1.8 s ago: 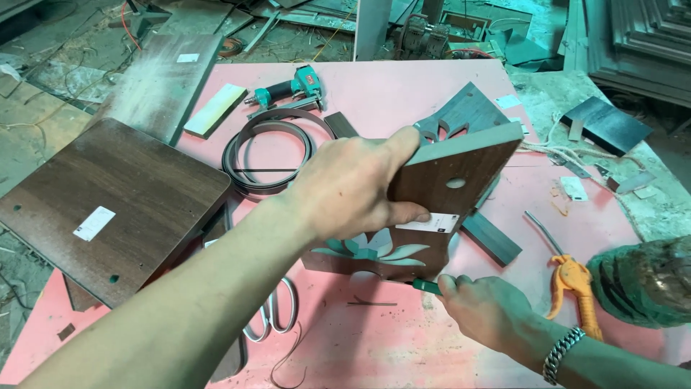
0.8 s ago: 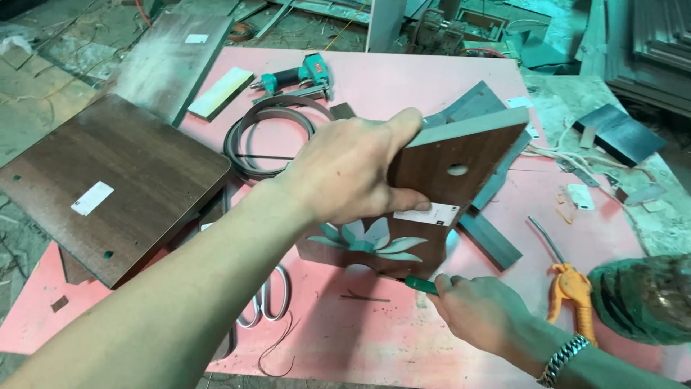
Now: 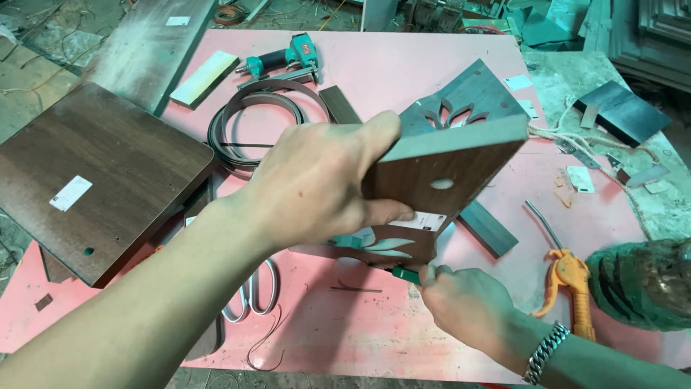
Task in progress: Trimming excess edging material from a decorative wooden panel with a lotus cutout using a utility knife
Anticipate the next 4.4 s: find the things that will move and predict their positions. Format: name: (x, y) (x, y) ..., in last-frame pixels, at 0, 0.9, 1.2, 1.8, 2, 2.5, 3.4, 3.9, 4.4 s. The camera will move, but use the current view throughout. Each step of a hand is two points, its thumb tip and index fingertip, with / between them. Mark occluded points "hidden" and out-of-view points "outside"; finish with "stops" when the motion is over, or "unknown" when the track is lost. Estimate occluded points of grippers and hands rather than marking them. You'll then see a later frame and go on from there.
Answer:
brown wooden panel with lotus cutout: (408, 198) (402, 211) (391, 208) (324, 174) (308, 216) (384, 219) (295, 161) (303, 167) (322, 182)
green utility knife: (410, 277) (460, 282) (479, 288) (535, 300) (506, 276) stops
left hand: (403, 217)/(374, 151) (404, 227)/(371, 163) (402, 218)/(374, 154) (270, 107)/(247, 72) (235, 163)/(217, 166) (264, 177)/(270, 183) (220, 126)/(232, 137) (207, 133)/(227, 152) (236, 147)/(251, 164)
right hand: (448, 294)/(436, 281) (486, 301)/(491, 295) (484, 307)/(505, 297) (483, 258)/(456, 241) (462, 207)/(435, 200) (404, 141)/(390, 140) (245, 130)/(254, 142) (247, 148)/(257, 155) (265, 153)/(272, 165)

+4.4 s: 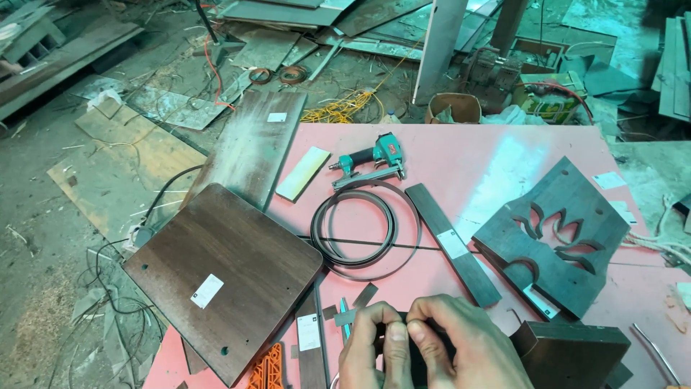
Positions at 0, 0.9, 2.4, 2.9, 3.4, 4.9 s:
brown wooden panel with lotus cutout: (475, 367) (449, 357) (454, 367) (447, 367) (450, 368) (446, 332)
thin sliver of trimmed edging: hidden (397, 308) (394, 342) (396, 345) (403, 344) (429, 302)
left hand: (395, 324)/(404, 335) (365, 308)/(385, 300) (380, 333)/(374, 327) (373, 335)/(360, 320) (381, 335)/(362, 322) (428, 324)/(408, 331)
right hand: (413, 322)/(415, 327) (421, 319)/(413, 314) (416, 334)/(400, 308) (417, 338)/(400, 321) (424, 328)/(408, 321) (454, 312)/(453, 292)

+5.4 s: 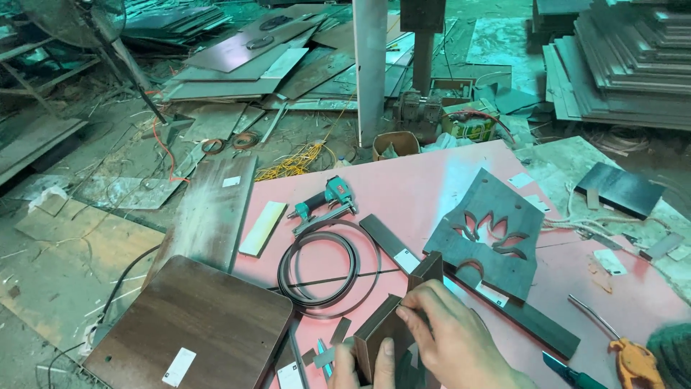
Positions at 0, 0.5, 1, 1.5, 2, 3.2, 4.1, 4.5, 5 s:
brown wooden panel with lotus cutout: (402, 337) (385, 342) (395, 337) (399, 342) (427, 341) outside outside (461, 379) (461, 379)
green utility knife: (580, 378) (580, 378) (580, 378) (580, 378) (580, 378) (580, 378) (588, 382) outside outside
thin sliver of trimmed edging: (387, 317) (556, 269) (575, 277) hidden hidden hidden hidden hidden hidden
left hand: (389, 344)/(370, 361) (341, 327)/(326, 317) (366, 333)/(356, 323) (366, 386)/(374, 362) outside/(361, 364) outside/(372, 380) outside outside outside
right hand: (402, 316)/(408, 312) (510, 311)/(498, 289) (537, 294)/(522, 261) (427, 316)/(426, 287) (417, 323)/(429, 261) (393, 344)/(417, 304) outside/(590, 387) outside outside

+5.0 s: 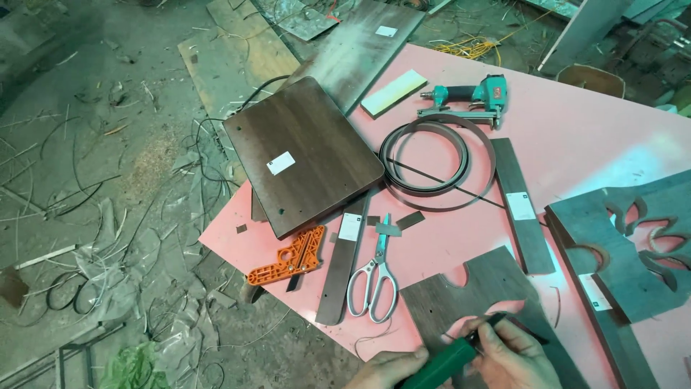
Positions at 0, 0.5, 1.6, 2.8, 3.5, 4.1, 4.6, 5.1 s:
brown wooden panel with lotus cutout: (488, 330) (488, 330) (488, 330) (488, 330) (488, 331) (492, 370) stops
green utility knife: (445, 363) (433, 247) (438, 236) stops
orange plastic edge trimmer: (292, 258) (297, 255) (416, 229) (417, 208) (413, 231) stops
loose black knife blade: (294, 281) (294, 281) hidden (434, 264) (555, 301) (568, 372) (491, 292) (473, 288)
left hand: (426, 343)/(442, 365) (288, 288)/(289, 258) (400, 246)/(407, 238) (411, 229)/(412, 211) (425, 282)/(432, 270) (485, 337)/(465, 278) (472, 277)/(473, 262) (465, 282)/(472, 271)
right hand: (484, 326)/(462, 327) (470, 245)/(469, 244) (427, 255)/(423, 262) (435, 258)/(448, 284) (555, 319)/(551, 323) (580, 384)/outside (518, 293)/(509, 288) (483, 278)/(479, 278)

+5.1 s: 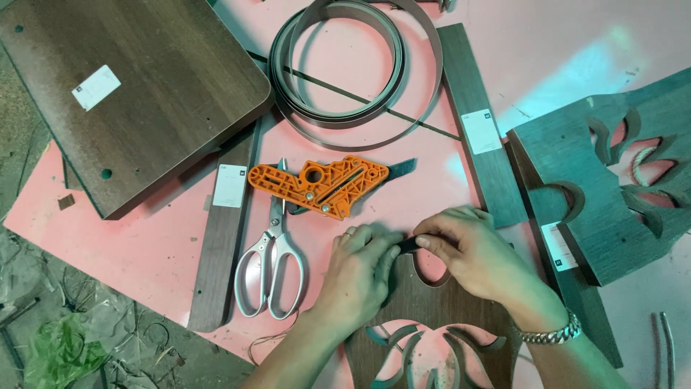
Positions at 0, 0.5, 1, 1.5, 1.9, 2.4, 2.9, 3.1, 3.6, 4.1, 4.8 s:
brown wooden panel with lotus cutout: (432, 330) (431, 318) (432, 318) (433, 315) (435, 315) (439, 321) (442, 317) (446, 323) (445, 345) (402, 357) outside
loose black knife blade: (410, 244) (411, 246) (411, 248) (412, 252) (413, 258) (415, 271) (415, 255) (416, 234) (453, 248) (505, 334) (472, 288)
left hand: (395, 251)/(404, 234) (397, 255)/(410, 234) (403, 254)/(409, 241) (402, 259)/(409, 248) (408, 265)/(409, 253) (409, 278)/(409, 272) (409, 265)/(410, 250) (413, 323)/(368, 264) (414, 345)/(394, 278) (363, 359)/(368, 283) (462, 284)/(476, 264)
right hand: (420, 241)/(415, 239) (420, 241)/(425, 247) (417, 243)/(423, 254) (418, 253)/(424, 261) (418, 261)/(430, 271) (418, 270)/(427, 280) (425, 252)/(430, 258) (449, 232)/(447, 244) (491, 265)/(487, 281) (527, 372)/(514, 369) (495, 290)/(480, 290)

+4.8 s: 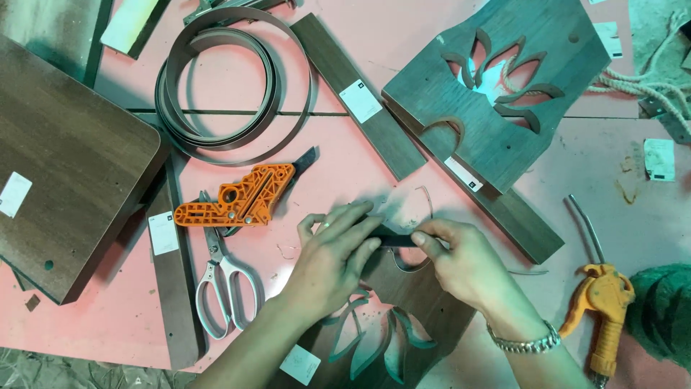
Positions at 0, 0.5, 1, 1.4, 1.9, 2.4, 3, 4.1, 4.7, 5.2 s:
brown wooden panel with lotus cutout: (376, 324) (375, 310) (373, 306) (379, 301) (382, 302) (381, 302) (379, 298) (351, 291) (379, 278) (403, 284)
loose black knife blade: (396, 240) (394, 240) (391, 238) (393, 238) (388, 250) (395, 235) (397, 246) (471, 208) (441, 319) (454, 326)
left hand: (378, 241)/(384, 219) (386, 240)/(386, 232) (378, 240)/(385, 231) (381, 240)/(386, 237) (378, 256)/(376, 256) (385, 238)/(382, 234) (385, 253)/(377, 259) (351, 284)/(382, 237) (382, 265)/(432, 262) (394, 275)/(458, 261)
right hand: (423, 234)/(413, 239) (402, 235)/(397, 241) (401, 240)/(396, 243) (405, 243)/(397, 253) (396, 249)/(393, 260) (405, 233)/(399, 242) (409, 246)/(401, 254) (504, 226)/(492, 238) (470, 347)/(465, 351) (481, 356)/(471, 348)

